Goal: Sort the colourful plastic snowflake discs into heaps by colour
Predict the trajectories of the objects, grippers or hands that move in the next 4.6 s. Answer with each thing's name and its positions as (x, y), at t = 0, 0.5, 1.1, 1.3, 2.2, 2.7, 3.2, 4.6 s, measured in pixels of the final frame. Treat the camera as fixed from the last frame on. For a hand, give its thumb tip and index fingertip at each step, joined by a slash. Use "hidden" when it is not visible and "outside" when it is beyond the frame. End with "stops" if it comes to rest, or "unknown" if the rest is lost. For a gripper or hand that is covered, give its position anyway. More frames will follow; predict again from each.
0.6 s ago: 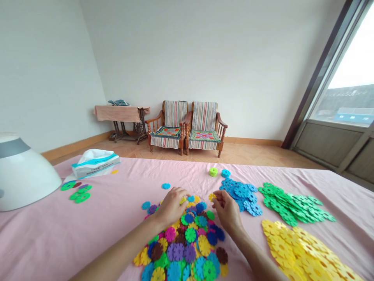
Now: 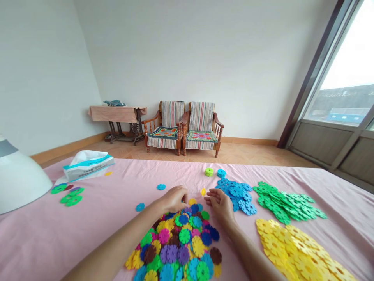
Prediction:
left hand: (185, 205)/(186, 205) (190, 205)/(194, 201) (197, 186)/(198, 184) (188, 188)/(190, 186) (168, 199)/(170, 202) (194, 190)/(196, 192) (176, 197)/(179, 197) (169, 183)/(172, 181)

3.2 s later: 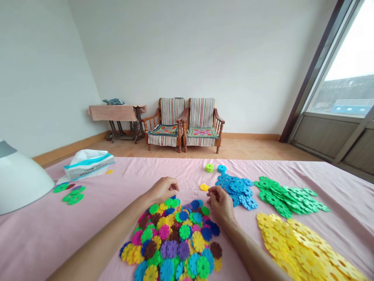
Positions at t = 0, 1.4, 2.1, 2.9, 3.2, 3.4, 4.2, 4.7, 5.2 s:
green snowflake disc: (175, 203) (175, 203) (175, 203) (173, 203) (173, 185) stops
small green snowflake disc: hidden hidden hidden hidden hidden hidden (165, 205) (173, 181) (172, 177)
left hand: (175, 193)/(179, 194) (169, 180)/(171, 178) (154, 185)/(159, 184) (171, 206)/(174, 202) (173, 185)/(173, 183) (171, 186)/(172, 184) (165, 207)/(166, 205) (175, 183)/(173, 183) (171, 178)/(172, 177)

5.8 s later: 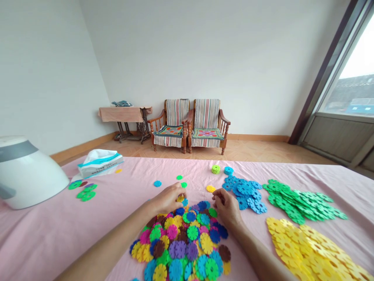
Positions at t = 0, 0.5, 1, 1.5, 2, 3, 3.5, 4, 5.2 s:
light blue snowflake disc: (185, 202) (167, 185) (162, 185) (157, 184) stops
small light blue snowflake disc: hidden hidden hidden hidden hidden hidden hidden (162, 193) (157, 178)
left hand: (180, 205)/(186, 201) (167, 185)/(166, 185) (160, 191)/(161, 190) (167, 204)/(170, 200) (168, 204)/(171, 201) (177, 209)/(179, 204) (175, 203)/(174, 204) (166, 189)/(162, 192) (176, 201)/(177, 199)

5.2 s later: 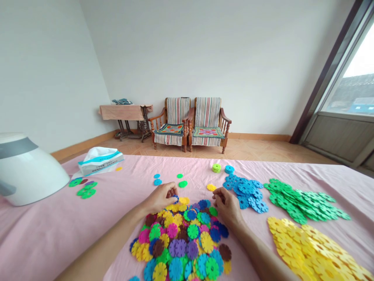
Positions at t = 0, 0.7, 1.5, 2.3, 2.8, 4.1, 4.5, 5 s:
yellow snowflake disc: (185, 201) (185, 201) (185, 201) (186, 194) (193, 203) (213, 200) (214, 195) (215, 190)
left hand: (176, 199)/(177, 197) (184, 208)/(191, 200) (184, 207)/(192, 200) (189, 200)/(188, 196) (197, 207)/(195, 203) (156, 214)/(157, 199) (158, 217)/(159, 202) (158, 218)/(161, 203)
right hand: (217, 196)/(214, 195) (216, 196)/(213, 195) (216, 196)/(213, 196) (216, 196)/(212, 196) (197, 216)/(193, 211) (213, 196)/(213, 198) (211, 191)/(210, 194) (200, 208)/(197, 212)

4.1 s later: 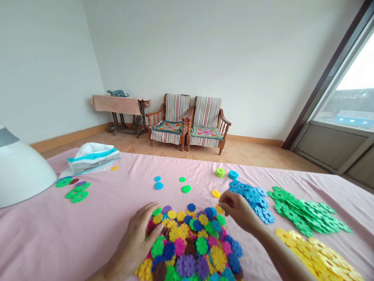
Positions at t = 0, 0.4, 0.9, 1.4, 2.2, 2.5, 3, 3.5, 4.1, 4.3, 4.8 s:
yellow snowflake disc: (220, 208) (221, 203) (221, 197) stops
yellow snowflake disc: hidden hidden (206, 217) (220, 197) (218, 196) (218, 196) (218, 196) (218, 196) hidden hidden hidden
dark blue snowflake disc: (191, 208) (191, 208) (191, 208) (191, 208) (191, 208) (185, 208) (195, 201) (176, 244) (142, 206) (140, 208) (143, 206)
left hand: (160, 223)/(160, 206) (162, 227)/(163, 209) (162, 228)/(165, 211) (164, 228)/(166, 213) (163, 228)/(167, 214) (162, 228)/(164, 211) (163, 228)/(165, 209) (172, 244)/(175, 239) (139, 206)/(138, 205) (145, 207)/(146, 201) (176, 215)/(180, 216)
right hand: (221, 205)/(222, 207) (219, 199)/(218, 202) (209, 219)/(206, 222) (218, 198)/(214, 195) (194, 210)/(191, 204) (189, 212)/(185, 205) (199, 204)/(199, 205) (187, 241)/(180, 241) (222, 207)/(220, 208) stops

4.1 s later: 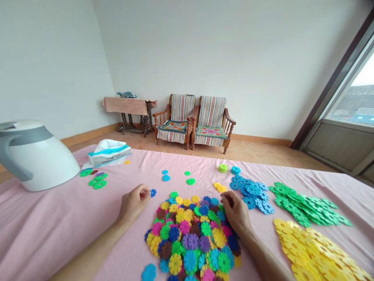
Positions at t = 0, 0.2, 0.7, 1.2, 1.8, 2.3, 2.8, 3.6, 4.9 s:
yellow snowflake disc: hidden hidden (196, 199) (196, 199) (196, 199) (196, 199) (196, 199) (194, 197) (210, 184)
left hand: (150, 193)/(148, 192) (155, 193)/(156, 189) (182, 201)/(185, 202) (181, 196)/(181, 199) (206, 185)/(209, 186) (182, 204)/(185, 201) (186, 202)/(190, 200) (192, 202)/(195, 197) (212, 187)/(213, 185)
right hand: (223, 196)/(221, 197) (223, 196)/(221, 197) (223, 197)/(221, 198) (231, 190)/(228, 191) (229, 191)/(227, 193) (227, 191)/(225, 193) (226, 192)/(225, 195) stops

